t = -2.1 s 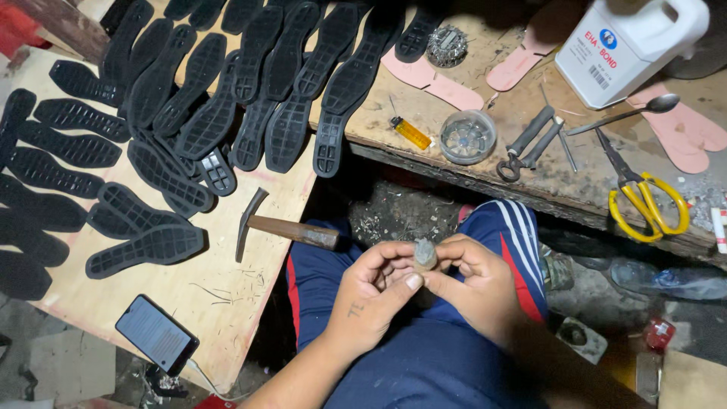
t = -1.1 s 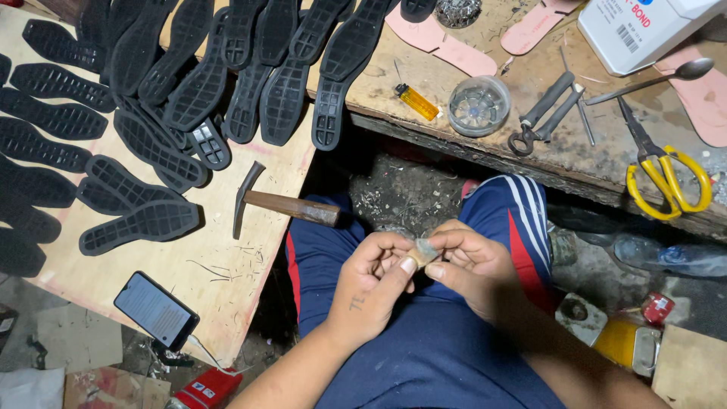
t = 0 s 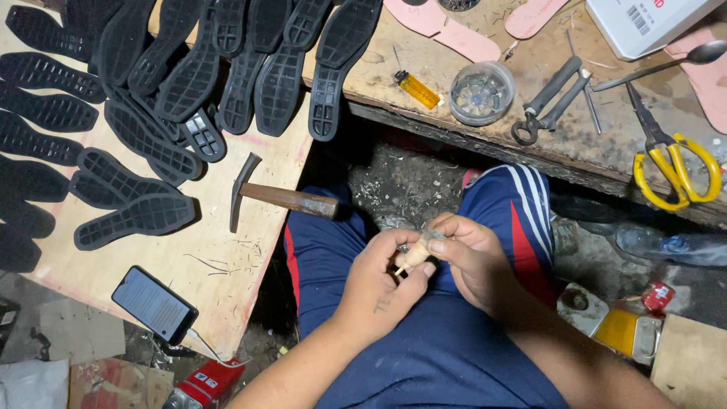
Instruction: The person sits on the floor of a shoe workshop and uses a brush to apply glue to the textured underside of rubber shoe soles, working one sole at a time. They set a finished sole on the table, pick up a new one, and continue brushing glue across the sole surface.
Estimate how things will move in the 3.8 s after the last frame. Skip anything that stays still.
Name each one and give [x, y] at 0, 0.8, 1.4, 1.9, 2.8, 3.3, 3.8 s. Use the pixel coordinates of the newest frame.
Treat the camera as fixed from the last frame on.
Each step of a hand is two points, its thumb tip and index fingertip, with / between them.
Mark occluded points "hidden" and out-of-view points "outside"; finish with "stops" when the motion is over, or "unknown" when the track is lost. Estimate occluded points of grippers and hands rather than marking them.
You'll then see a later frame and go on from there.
wooden-handled glue brush: [416, 253] [416, 247] [428, 265] [430, 268] [413, 263] [408, 247] [381, 239]
left hand: [423, 265]/[419, 240] [412, 261]/[422, 242] [416, 266]/[435, 268] [415, 270]/[432, 277] [398, 257]/[418, 264] [396, 251]/[414, 247] [369, 230]/[388, 223]
right hand: [435, 245]/[430, 239] [431, 257]/[429, 232] [429, 277]/[427, 259] [426, 285]/[419, 262] [426, 279]/[419, 244] [442, 242]/[448, 192] [640, 168]/[602, 176]

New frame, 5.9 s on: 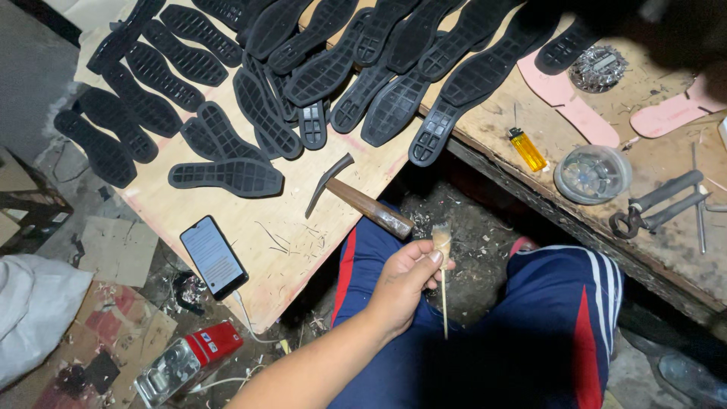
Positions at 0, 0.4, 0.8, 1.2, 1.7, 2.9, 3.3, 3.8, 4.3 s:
wooden-handled glue brush: [443, 267] [437, 265] [479, 293] [511, 266] [657, 201] [641, 184] [553, 264] [521, 283] [551, 253]
black rubber shoe sole: [228, 176] [228, 176] [228, 176] [228, 176] [229, 176] [392, 280] [417, 289] [422, 299] [415, 309]
left hand: [437, 253]/[448, 251] [427, 250]/[438, 245] [456, 270]/[466, 271] [419, 252]/[413, 231] [223, 158]/[223, 164] [385, 257]/[425, 219] [399, 285]/[463, 234] [405, 300]/[460, 240] [395, 300]/[472, 262]

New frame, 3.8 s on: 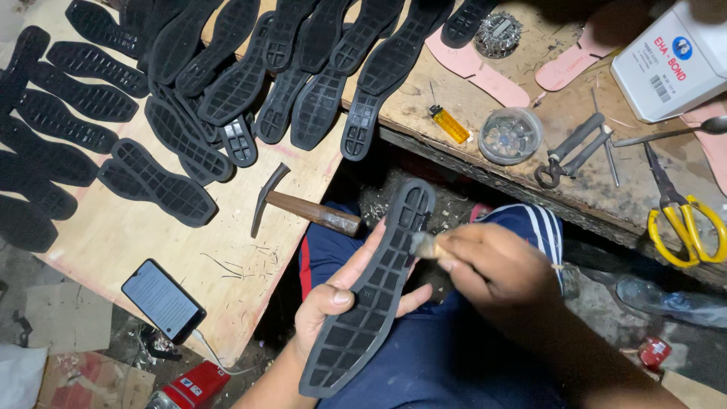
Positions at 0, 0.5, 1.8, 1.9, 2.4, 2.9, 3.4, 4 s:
wooden-handled glue brush: [454, 252] [475, 217] [422, 285] [425, 263] [544, 135] [530, 134] [446, 229] [431, 246]
black rubber shoe sole: [370, 290] [368, 301] [364, 270] [364, 269] [362, 270] [363, 247] [381, 231] [381, 211]
left hand: [343, 297]/[394, 224] [336, 299]/[411, 242] [332, 268]/[389, 203] [331, 266]/[391, 202] [325, 265]/[376, 206] [330, 256]/[381, 189] [345, 243]/[397, 169] [344, 221]/[389, 156]
right hand: [447, 261]/[447, 242] [472, 231]/[472, 211] [424, 286]/[417, 277] [432, 275]/[428, 265] [524, 143]/[518, 129] [519, 137]/[516, 126] [445, 248]/[438, 226] [429, 266]/[425, 241]

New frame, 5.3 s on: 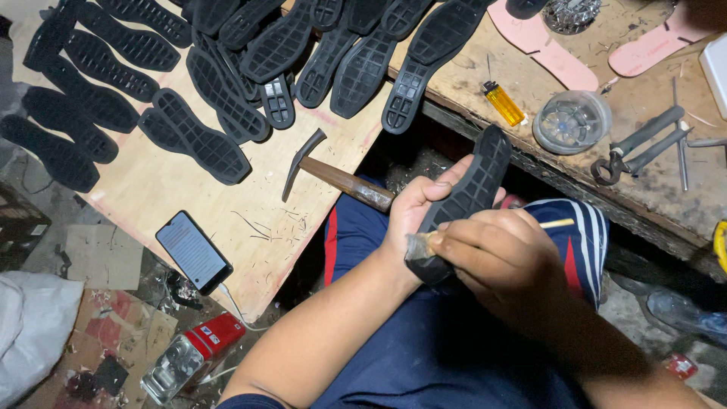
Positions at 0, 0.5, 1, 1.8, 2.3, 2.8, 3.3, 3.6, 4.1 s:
wooden-handled glue brush: [457, 239] [439, 266] [488, 197] [495, 206] [539, 166] [543, 182] [543, 191] [513, 206] [453, 242]
black rubber shoe sole: [460, 204] [455, 199] [449, 219] [428, 241] [427, 255] [404, 247] [402, 250] [413, 247] [426, 226]
left hand: [441, 186]/[483, 157] [399, 166]/[470, 140] [379, 185]/[460, 161] [400, 222]/[457, 187] [397, 243]/[457, 204] [367, 239]/[430, 200] [367, 236]/[427, 198] [381, 235]/[436, 195] [395, 214]/[447, 170]
right hand: [452, 272]/[438, 255] [450, 271]/[437, 249] [472, 235]/[466, 214] [493, 215]/[490, 196] [524, 185]/[531, 161] [537, 206]/[526, 184] [534, 214]/[536, 188] [495, 227]/[493, 206] [460, 248]/[454, 234]

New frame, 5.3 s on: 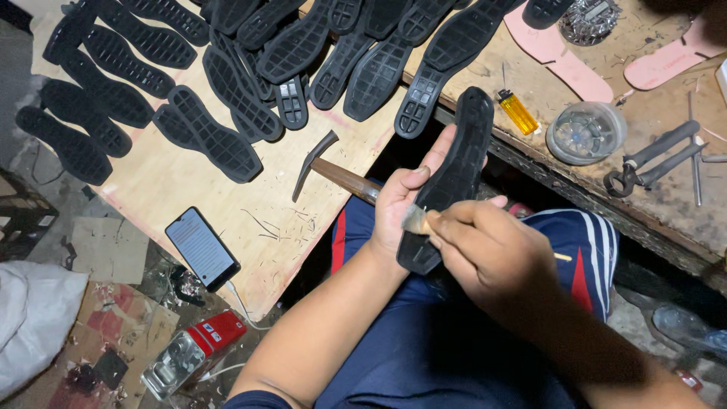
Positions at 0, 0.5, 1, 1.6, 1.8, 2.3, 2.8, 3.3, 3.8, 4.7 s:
wooden-handled glue brush: [441, 229] [438, 264] [471, 223] [504, 194] [478, 226] [554, 170] [526, 206] [448, 257] [509, 217] [533, 231]
black rubber shoe sole: [452, 182] [419, 164] [429, 182] [442, 230] [430, 243] [411, 258] [406, 261] [407, 221] [319, 204] [281, 112]
left hand: [420, 171]/[457, 122] [383, 158]/[416, 100] [395, 183]/[432, 119] [406, 225]/[465, 176] [393, 239]/[462, 189] [369, 254]/[439, 207] [365, 251]/[441, 211] [367, 227]/[418, 165] [276, 202]/[311, 171] [258, 164]/[250, 129]
right hand: [435, 257]/[430, 243] [453, 275]/[441, 254] [457, 255]/[446, 237] [487, 224]/[481, 206] [490, 228]/[487, 210] [534, 195]/[539, 172] [537, 216]/[541, 191] [435, 275]/[434, 263] [515, 223]/[505, 209] [536, 230]/[518, 217]

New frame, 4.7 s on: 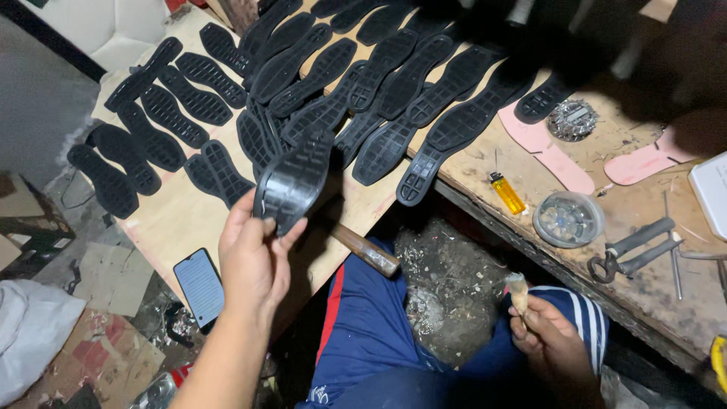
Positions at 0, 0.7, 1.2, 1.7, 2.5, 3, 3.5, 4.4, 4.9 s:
wooden-handled glue brush: [521, 307] [512, 300] [522, 304] [543, 298] [641, 298] [621, 241] [604, 231] [537, 320] [512, 345]
black rubber shoe sole: [295, 176] [348, 47] [343, 62] stops
black rubber shoe sole: [226, 173] [226, 173] [226, 173] [233, 175] [334, 271] [382, 309] [373, 323] [407, 327] [403, 326]
left hand: [268, 221]/[267, 190] [320, 50]/[321, 47] [291, 185]/[279, 172] [271, 202]/[214, 194] [330, 269]/[344, 247] [356, 295]/[394, 280] [345, 288]/[407, 263] [369, 326]/[444, 263] [368, 315]/[442, 263]
right hand: [524, 305]/[507, 290] [514, 307]/[497, 292] [533, 303]/[521, 295] [551, 301]/[539, 289] [602, 287]/[605, 262] [590, 232]/[600, 215] [581, 228]/[587, 213] [505, 318]/[518, 294] [486, 329]/[499, 303]

